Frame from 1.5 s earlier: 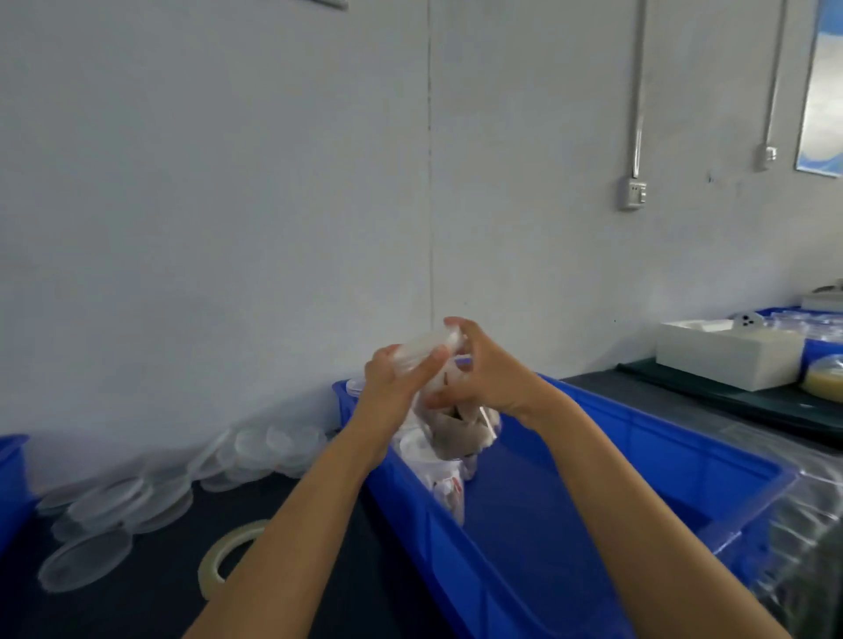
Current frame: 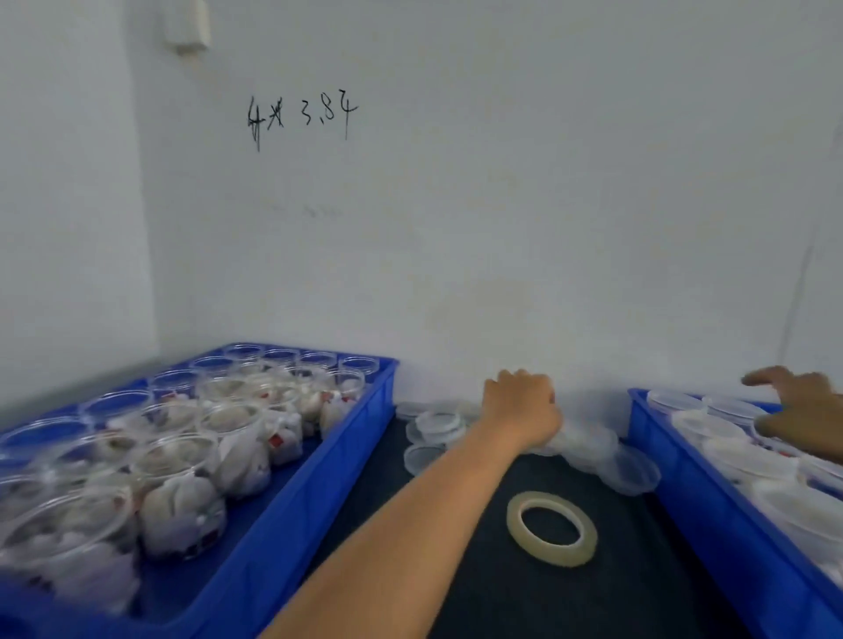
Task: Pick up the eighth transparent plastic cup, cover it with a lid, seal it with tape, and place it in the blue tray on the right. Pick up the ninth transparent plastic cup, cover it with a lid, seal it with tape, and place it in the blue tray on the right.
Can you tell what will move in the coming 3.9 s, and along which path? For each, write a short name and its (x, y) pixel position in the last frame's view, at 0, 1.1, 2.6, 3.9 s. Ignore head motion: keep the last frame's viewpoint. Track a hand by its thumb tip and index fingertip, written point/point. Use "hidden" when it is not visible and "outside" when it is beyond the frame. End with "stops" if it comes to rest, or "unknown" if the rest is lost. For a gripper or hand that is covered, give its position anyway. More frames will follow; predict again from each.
clear plastic cup of sachets: (340, 402) (337, 408) (437, 485) (452, 477)
left hand: (552, 402)/(546, 395) (330, 408)/(333, 390) (469, 506)/(426, 449) (478, 531)/(433, 459)
right hand: (753, 433)/(745, 387) (351, 394)/(345, 388) (465, 447)/(459, 439) (481, 534)/(507, 463)

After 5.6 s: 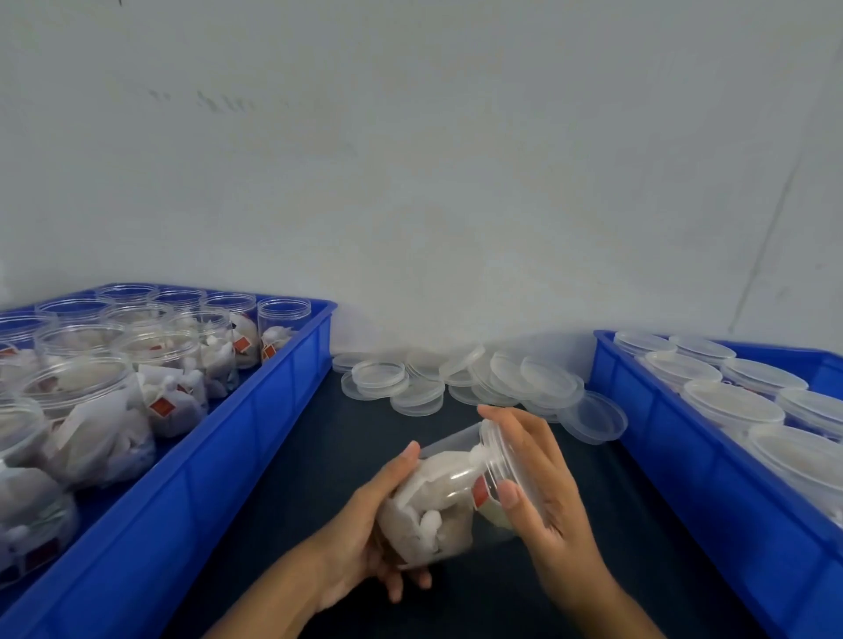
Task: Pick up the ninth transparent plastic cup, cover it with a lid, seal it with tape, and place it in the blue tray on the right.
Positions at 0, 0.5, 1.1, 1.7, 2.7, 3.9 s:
clear plastic cup of sachets: (450, 498) (442, 476) (442, 476) (441, 478) (389, 455) (390, 447)
translucent round plastic lid: (511, 472) (509, 463) (512, 465) (508, 463) (388, 405) (390, 406)
roll of clear yellowish tape: (516, 494) (516, 494) (516, 494) hidden (517, 486) (477, 474)
left hand: (429, 443)/(466, 491) (441, 458)/(432, 440) (445, 461)/(428, 436) (437, 451)/(441, 450) (422, 485)/(366, 434) (466, 499)/(464, 476)
right hand: (492, 467)/(479, 404) (492, 442)/(496, 387) (497, 467)/(491, 402) (494, 484)/(496, 409) (483, 502)/(484, 487) (462, 491)/(448, 511)

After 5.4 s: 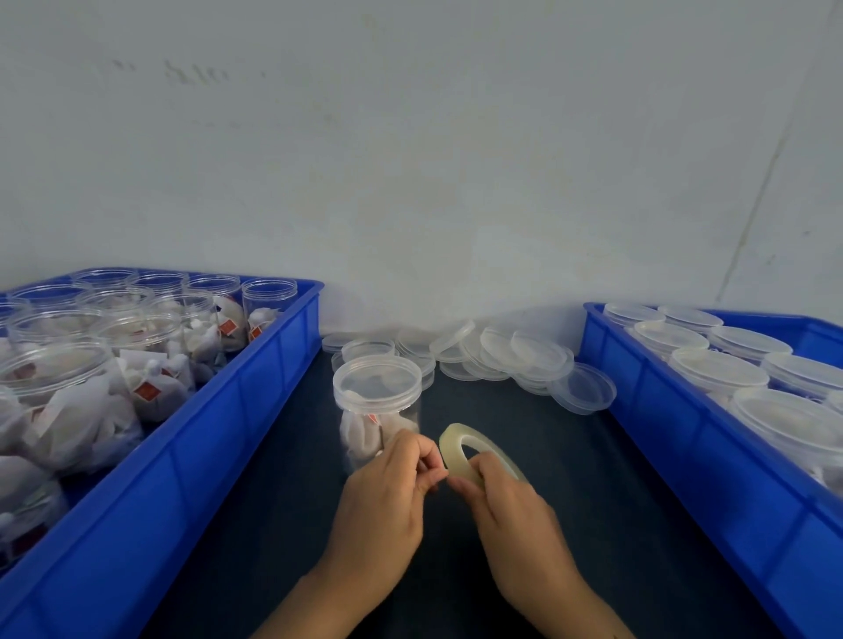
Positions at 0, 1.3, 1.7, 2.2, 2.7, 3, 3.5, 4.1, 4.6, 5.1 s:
clear plastic cup of sachets: (378, 422) (388, 436) (425, 459) (425, 460) (423, 463) (423, 465) (427, 467) (429, 470) (423, 476) (400, 477)
translucent round plastic lid: (377, 381) (384, 378) (430, 389) (428, 389) (425, 391) (425, 393) (429, 396) (434, 398) (420, 403) (407, 402)
roll of clear yellowish tape: (481, 460) (506, 431) (496, 398) (491, 396) (487, 395) (488, 396) (500, 408) (500, 405) (495, 416) (489, 428)
left hand: (442, 466)/(440, 469) (430, 431)/(350, 345) (447, 432)/(408, 347) (448, 421)/(423, 362) (437, 407)/(421, 372) (436, 406)/(420, 375) (440, 409)/(416, 380) (447, 413)/(422, 385) (477, 444)/(397, 362) (441, 439)/(392, 381)
right hand: (448, 465)/(460, 479) (482, 429)/(487, 456) (473, 396)/(481, 430) (458, 396)/(464, 430) (450, 396)/(459, 432) (452, 396)/(462, 433) (469, 397)/(479, 439) (484, 428)/(472, 348) (461, 424)/(439, 373) (468, 432)/(463, 389)

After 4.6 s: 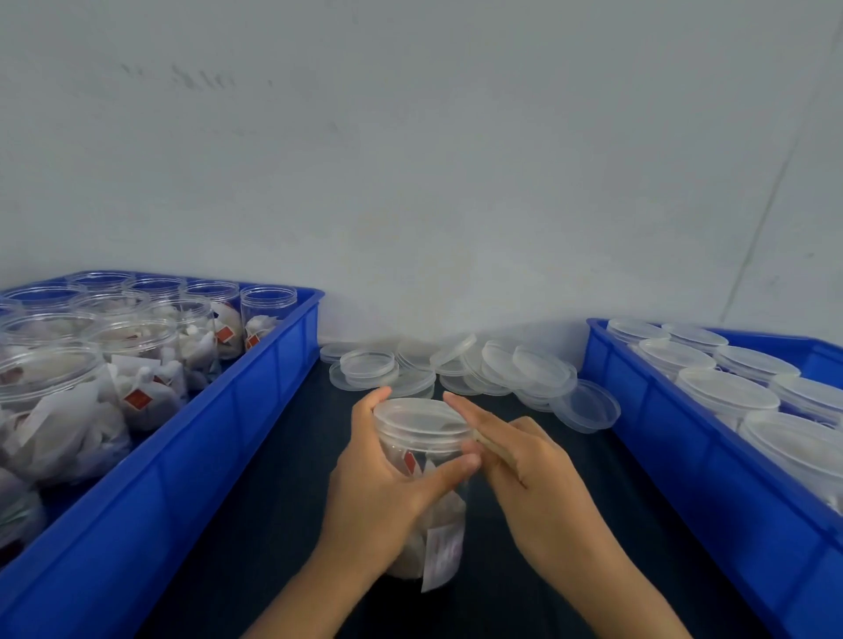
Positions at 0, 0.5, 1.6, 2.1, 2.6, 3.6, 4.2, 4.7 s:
clear plastic cup of sachets: (424, 498) (399, 499) (415, 496) (395, 499) (399, 506) (416, 508) (404, 491) (393, 493)
translucent round plastic lid: (423, 420) (409, 419) (428, 419) (404, 420) (414, 425) (437, 431) (418, 419) (408, 417)
roll of clear yellowish tape: (500, 435) (493, 448) (491, 454) (484, 465) (506, 464) hidden hidden (494, 469)
left hand: (483, 467)/(399, 376) (445, 460)/(393, 396) (402, 411)/(389, 411) (450, 446)/(392, 404) (449, 459)/(408, 407) (450, 455)/(411, 416) (470, 456)/(411, 393) (444, 452)/(396, 402)
right hand: (464, 443)/(443, 389) (472, 452)/(467, 407) (475, 444)/(468, 384) (458, 464)/(474, 379) (486, 450)/(484, 402) (476, 455)/(459, 416) (458, 467)/(450, 409) (476, 466)/(521, 516)

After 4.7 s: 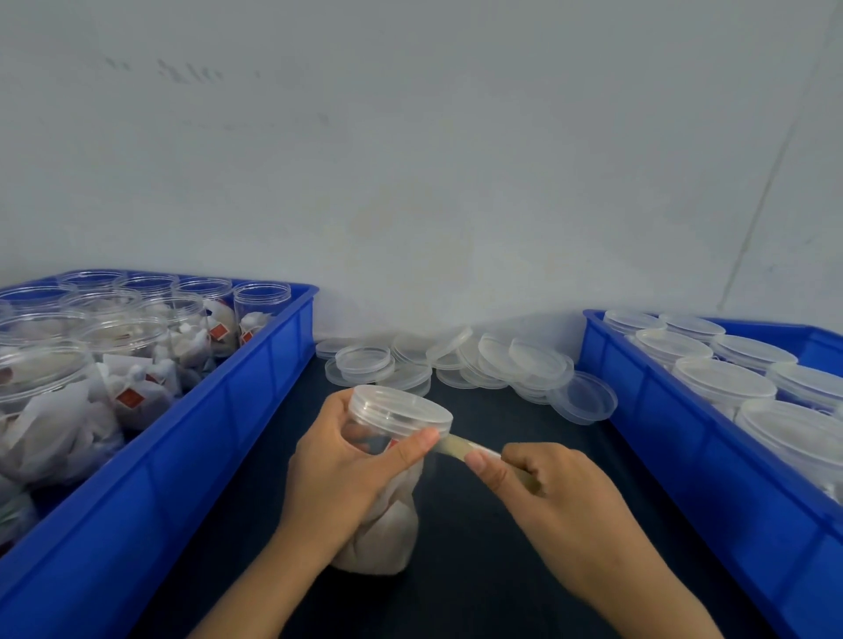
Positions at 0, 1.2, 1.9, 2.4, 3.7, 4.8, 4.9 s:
clear plastic cup of sachets: (386, 487) (411, 488) (406, 502) stops
translucent round plastic lid: (400, 411) (438, 423) (428, 423) (438, 425) (425, 424) (414, 435) (412, 434)
roll of clear yellowish tape: (487, 462) (499, 493) (504, 465) (513, 464) (514, 463) (498, 499) (499, 500)
left hand: (436, 445)/(389, 397) (466, 467)/(431, 393) (460, 462)/(433, 418) (458, 464)/(452, 423) (459, 481)/(422, 392) (457, 513)/(385, 367) (465, 525)/(398, 390)
right hand: (468, 459)/(515, 509) (456, 469)/(496, 501) (463, 466)/(517, 507) (466, 467)/(537, 491) (477, 463)/(514, 488) (426, 480)/(472, 492) (429, 472)/(467, 491)

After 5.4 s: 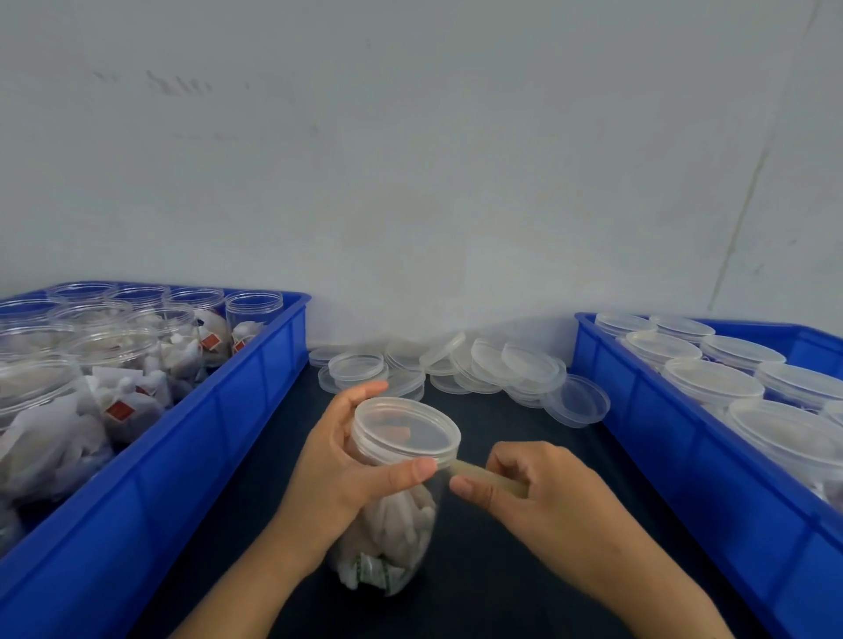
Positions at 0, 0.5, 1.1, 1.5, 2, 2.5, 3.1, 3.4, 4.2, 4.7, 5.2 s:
clear plastic cup of sachets: (391, 503) (393, 521) (404, 503) (404, 502) (381, 496) (390, 507) (394, 501) (389, 499) (393, 470) (389, 471) (380, 468)
translucent round plastic lid: (406, 430) (409, 439) (428, 428) (423, 427) (395, 420) (411, 434) (419, 432) (404, 428) (418, 445) (413, 446) (404, 442)
roll of clear yellowish tape: (495, 481) (505, 481) (495, 493) (489, 484) (480, 471) (496, 475) (493, 492) (485, 486) (491, 503) (488, 502) (486, 508)
left hand: (433, 492)/(397, 388) (426, 502)/(402, 404) (408, 425)/(386, 373) (465, 479)/(408, 410) (411, 463)/(387, 405) (427, 495)/(406, 420) (451, 516)/(401, 376) (455, 477)/(397, 396) (472, 514)/(410, 397) (467, 512)/(405, 395) (460, 507)/(395, 391)
right hand: (449, 475)/(496, 498) (456, 476)/(506, 488) (451, 448)/(476, 472) (455, 443)/(480, 473) (439, 470)/(497, 509) (447, 481)/(532, 504) (439, 472)/(499, 511) (437, 463)/(482, 509) (445, 522)/(437, 503) (451, 495)/(451, 508) (450, 484)/(443, 516)

